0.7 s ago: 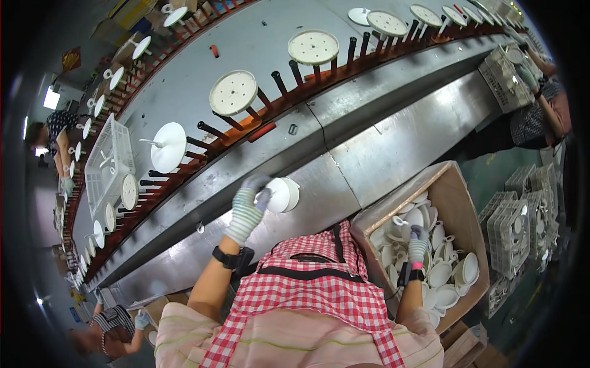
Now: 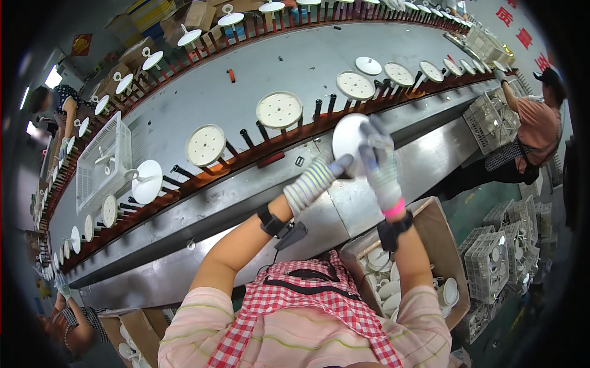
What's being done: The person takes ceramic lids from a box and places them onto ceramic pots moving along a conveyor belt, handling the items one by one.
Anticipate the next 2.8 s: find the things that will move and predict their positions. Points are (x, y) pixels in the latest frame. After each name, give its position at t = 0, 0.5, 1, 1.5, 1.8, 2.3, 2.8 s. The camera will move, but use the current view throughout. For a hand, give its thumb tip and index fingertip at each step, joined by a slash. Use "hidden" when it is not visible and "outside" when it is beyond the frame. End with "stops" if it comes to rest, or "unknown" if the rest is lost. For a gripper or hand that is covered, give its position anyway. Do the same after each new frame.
white lid with ring handle: (352, 142) (311, 93) (283, 108) (235, 111) (212, 145) stops
white lid with ring handle: hidden hidden hidden (431, 231) (414, 238) (427, 230) (416, 174)
left hand: (357, 155)/(353, 135) (307, 70)/(304, 81) (281, 92)/(278, 86) (212, 103)/(210, 94) (252, 149)/(240, 126) (274, 217)/(273, 205) (403, 156)/(394, 148)
right hand: (369, 142)/(371, 131) (316, 86)/(323, 78) (287, 75)/(293, 81) (390, 210)/(388, 204) (408, 235)/(409, 235) (437, 230)/(435, 227) (409, 190)/(426, 162)

